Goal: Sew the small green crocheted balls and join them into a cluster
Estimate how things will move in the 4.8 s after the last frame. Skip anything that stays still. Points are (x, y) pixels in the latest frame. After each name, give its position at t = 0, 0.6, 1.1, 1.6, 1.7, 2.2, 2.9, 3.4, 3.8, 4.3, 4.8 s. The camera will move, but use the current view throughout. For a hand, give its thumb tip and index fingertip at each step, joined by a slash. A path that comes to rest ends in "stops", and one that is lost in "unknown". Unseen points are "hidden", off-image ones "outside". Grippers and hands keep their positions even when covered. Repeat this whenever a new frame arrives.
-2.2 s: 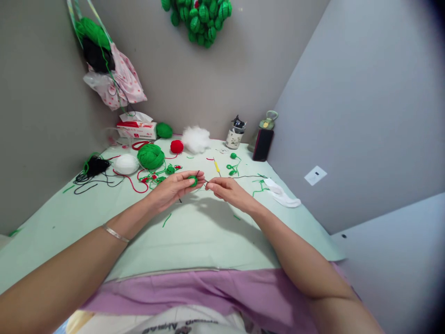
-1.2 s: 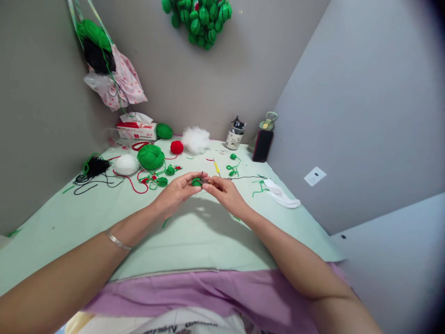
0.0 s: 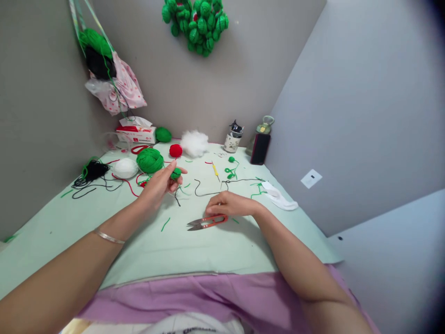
needle threaded with black yarn: (227, 186) (221, 192) (218, 191) (218, 182) (223, 176) (225, 177) (205, 196) (205, 198) (201, 199) (207, 201) (208, 197)
left hand: (180, 163)/(187, 172) (179, 173)/(180, 161) (180, 173)/(181, 165) (205, 190)/(206, 198) (198, 186)/(199, 193) (189, 188)/(189, 195) (203, 194)/(202, 199) (195, 180)/(195, 183) (197, 181)/(199, 183) (203, 192)/(196, 194) (194, 180)/(183, 179)
right hand: (209, 210)/(209, 216) (224, 184)/(220, 186) (219, 182)/(217, 184) (241, 160)/(241, 161) (259, 153)/(260, 155) (275, 157)/(278, 160) (204, 186)/(208, 188) (207, 182)/(207, 183) (199, 196)/(194, 198) (205, 188)/(205, 192) (207, 184)/(208, 189)

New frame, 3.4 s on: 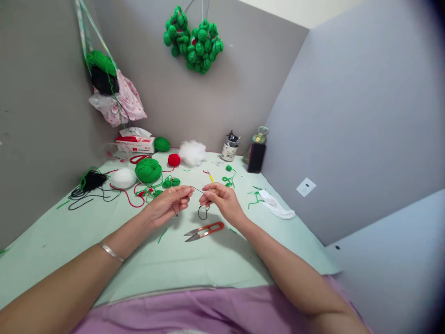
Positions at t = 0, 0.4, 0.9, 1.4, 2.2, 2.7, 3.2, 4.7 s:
small green crocheted ball: (229, 168) (229, 168) (229, 168) (229, 168) (229, 168) (227, 163) (208, 182) (188, 187)
needle threaded with black yarn: (202, 208) (198, 209) (204, 211) (205, 206) (231, 195) (229, 191) (211, 201) (201, 218)
left hand: (193, 190)/(192, 193) (195, 191)/(196, 193) (200, 202)/(193, 204) (191, 190)/(180, 188) unknown
right hand: (204, 192)/(204, 192) (196, 206)/(191, 208) (202, 198)/(202, 202) (205, 194)/(206, 199) (239, 165)/(235, 164) (223, 165)/(222, 164) (205, 189)/(201, 176) (195, 198)/(195, 202)

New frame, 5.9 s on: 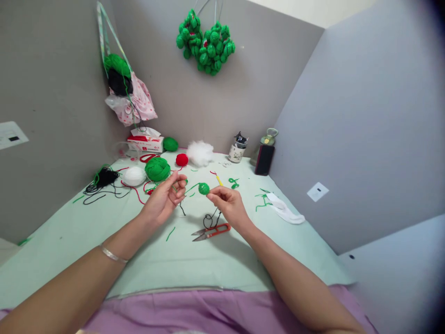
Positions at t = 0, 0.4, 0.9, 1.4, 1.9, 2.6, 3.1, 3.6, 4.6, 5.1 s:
small green crocheted ball: (204, 188) (198, 189) (202, 196) (203, 199) (203, 200) (196, 188) (201, 195) (200, 193) (203, 199) (204, 202)
needle threaded with black yarn: (211, 218) (211, 218) (211, 218) (209, 219) (208, 219) (215, 206) (213, 209) (212, 210) (209, 214) (216, 206)
left hand: (183, 173)/(188, 179) (199, 190)/(201, 186) (205, 201)/(204, 193) (207, 204)/(204, 198) (208, 204)/(205, 199) (198, 189)/(197, 184) (204, 197)/(201, 191) (203, 197)/(200, 190) (206, 203)/(202, 199) (210, 207)/(206, 205)
right hand: (207, 195)/(209, 200) (208, 198)/(202, 199) (207, 199)/(207, 199) (206, 208)/(199, 196) (210, 206)/(201, 195) (216, 188)/(213, 197) (207, 199)/(208, 200) (208, 198)/(205, 199) (209, 200)/(206, 193) (213, 191)/(213, 194)

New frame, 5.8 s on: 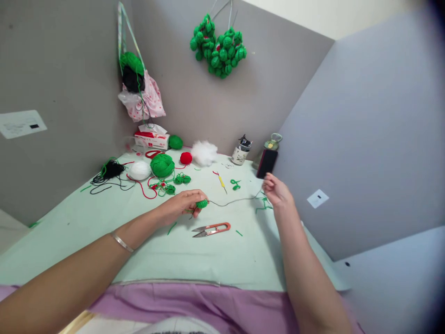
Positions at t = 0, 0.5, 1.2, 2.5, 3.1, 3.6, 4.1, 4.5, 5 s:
small green crocheted ball: (202, 203) (203, 204) (203, 204) (200, 189) (201, 188) (202, 191) (204, 193) (207, 201) (194, 198)
needle threaded with black yarn: (236, 199) (210, 216) (227, 194) (202, 226) (213, 212) (212, 211) (210, 210) (214, 214) (243, 189)
left hand: (206, 197)/(207, 203) (209, 197)/(210, 201) (207, 197)/(209, 203) (204, 193)/(202, 185) (205, 193)/(201, 185) (206, 193)/(201, 190) (207, 196)/(203, 193) (208, 205)/(209, 201) (196, 203)/(197, 199)
right hand: (264, 173)/(270, 176) (214, 190)/(217, 192) (234, 180)/(237, 182) (205, 215)/(203, 218) (208, 200)/(206, 204) (208, 199)/(204, 204) (209, 194)/(212, 195) (211, 196)/(209, 199) (298, 163)/(301, 169)

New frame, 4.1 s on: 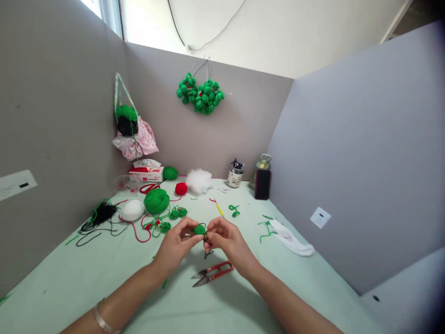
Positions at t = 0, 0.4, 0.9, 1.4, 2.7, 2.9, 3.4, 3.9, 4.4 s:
small green crocheted ball: (200, 230) (204, 239) (191, 235) (200, 231) (198, 232) (202, 240) (200, 227) stops
needle threaded with black yarn: (208, 250) (213, 254) (240, 219) (220, 242) (209, 246) (209, 246) (207, 260) (204, 257) (204, 257)
left hand: (204, 234)/(200, 230) (206, 244)/(207, 238) (193, 241)/(194, 237) (203, 238)/(203, 227) (200, 237)/(206, 228) (204, 245)/(210, 242) (199, 228)/(202, 220) (201, 233)/(202, 223) (201, 233)/(200, 224)
right hand: (205, 232)/(209, 231) (208, 233)/(206, 236) (289, 187)/(293, 193) (224, 219)/(223, 219) (204, 235)/(205, 242) (205, 237)/(208, 244) (221, 224)/(211, 214) (212, 231)/(210, 234) (210, 234)/(208, 236)

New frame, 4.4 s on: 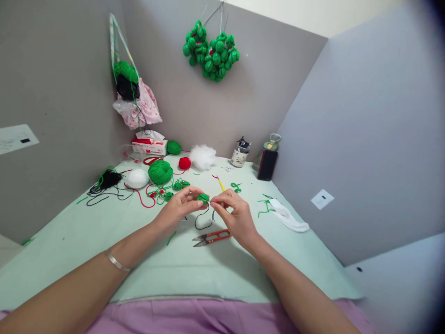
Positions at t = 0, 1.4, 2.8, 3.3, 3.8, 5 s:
needle threaded with black yarn: (206, 223) (206, 222) (207, 222) (207, 223) (206, 223) (237, 203)
right hand: (213, 203)/(210, 205) (209, 205)/(208, 208) (209, 206)/(209, 208) (208, 205)/(208, 208) (208, 206)/(214, 206) (276, 172)/(276, 175)

